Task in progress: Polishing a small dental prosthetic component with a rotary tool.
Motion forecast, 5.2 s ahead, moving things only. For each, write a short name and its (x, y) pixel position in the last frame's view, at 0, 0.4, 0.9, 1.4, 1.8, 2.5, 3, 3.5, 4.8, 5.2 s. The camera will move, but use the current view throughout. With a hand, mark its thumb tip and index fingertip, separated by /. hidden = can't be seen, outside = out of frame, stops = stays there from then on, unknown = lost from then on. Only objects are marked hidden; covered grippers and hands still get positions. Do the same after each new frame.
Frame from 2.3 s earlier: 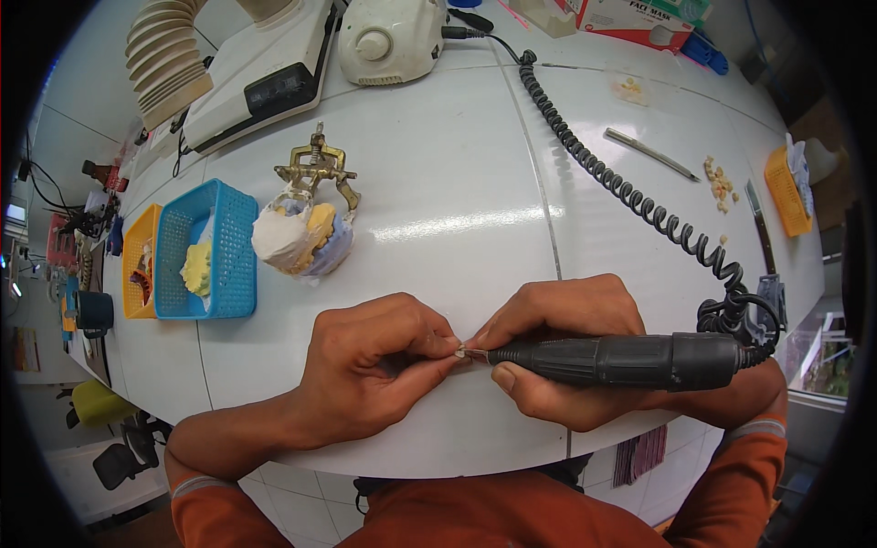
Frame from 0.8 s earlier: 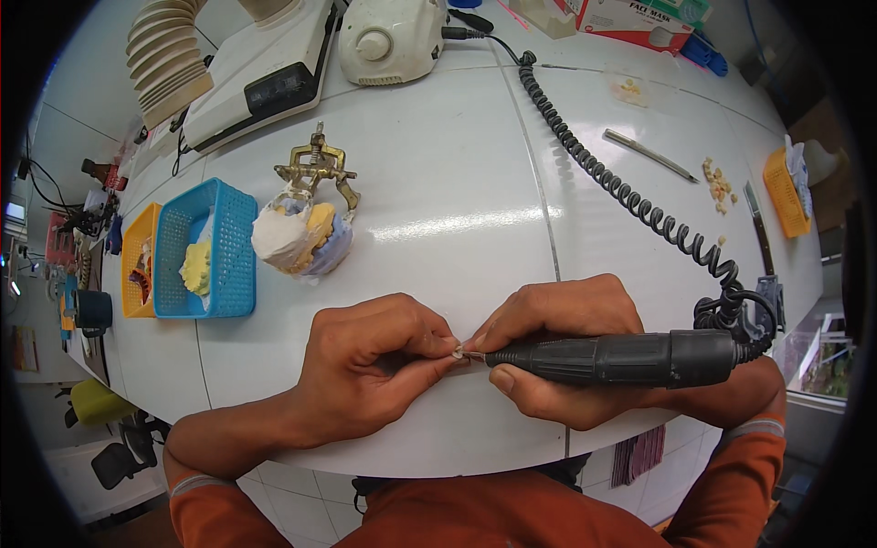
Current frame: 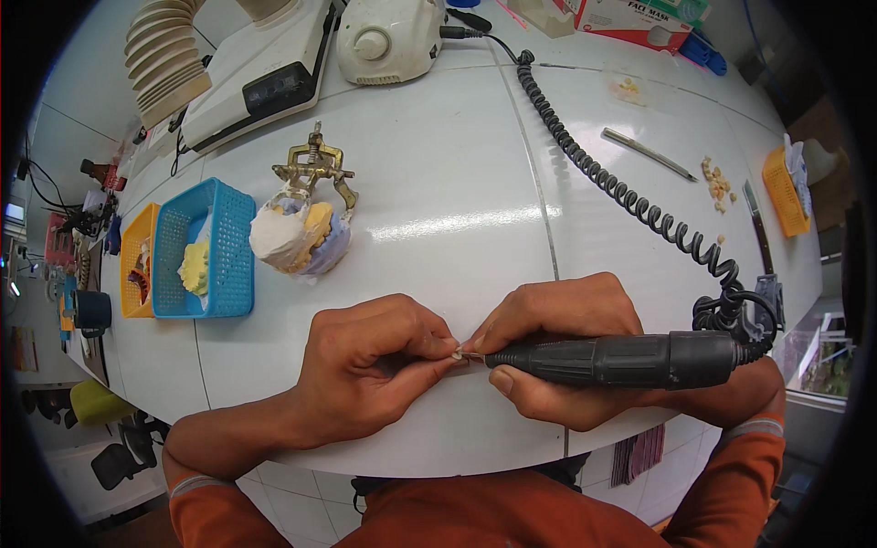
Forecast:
black rotary handpiece: (614, 360) (613, 361) (614, 359) (613, 360) (613, 360) (615, 360) (615, 362) (616, 361) (623, 237) (623, 235)
right hand: (501, 373)/(492, 353) (502, 369)/(493, 348) (501, 370)/(491, 346) (499, 372)/(489, 348) (500, 372)/(490, 348) (501, 372)/(492, 348) (502, 372)/(493, 349) (501, 373)/(494, 349) (521, 273)/(503, 266) (523, 272)/(502, 265)

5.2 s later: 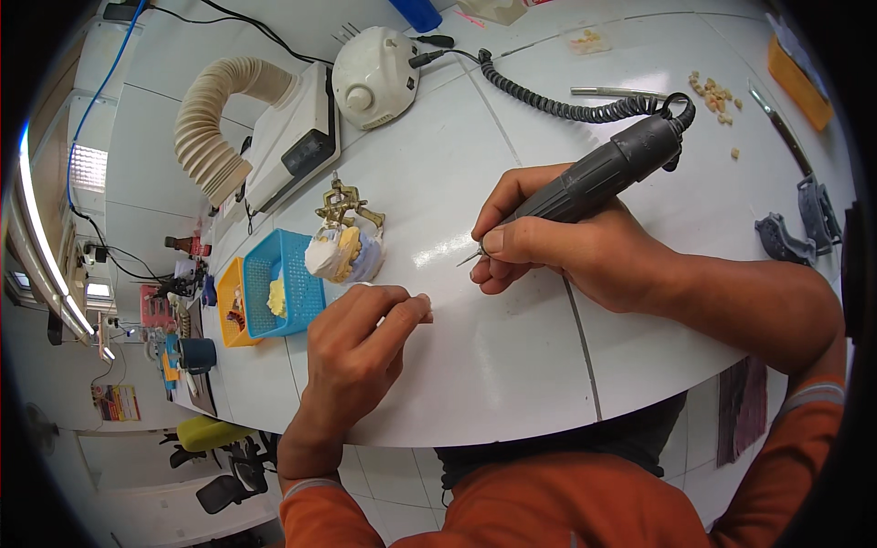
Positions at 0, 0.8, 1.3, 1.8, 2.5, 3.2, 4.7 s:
black rotary handpiece: (586, 182) (586, 191) (585, 198) (585, 204) (602, 276) (602, 278) (599, 295)
small ivory prosthetic tooth: hidden (424, 312) (435, 306) (439, 298) (470, 308) (473, 308) (478, 316)
left hand: (414, 317)/(422, 308) (417, 315)/(415, 305) (433, 317)/(431, 302) (441, 307)/(440, 288) (464, 323)/(460, 304) (468, 321)/(460, 306) (469, 329)/(465, 318)
right hand: (490, 242)/(485, 242) (493, 247)/(486, 243) (495, 249)/(488, 247) (495, 256)/(490, 251) (507, 319)/(498, 289) (504, 314)/(496, 290) (502, 326)/(493, 300)

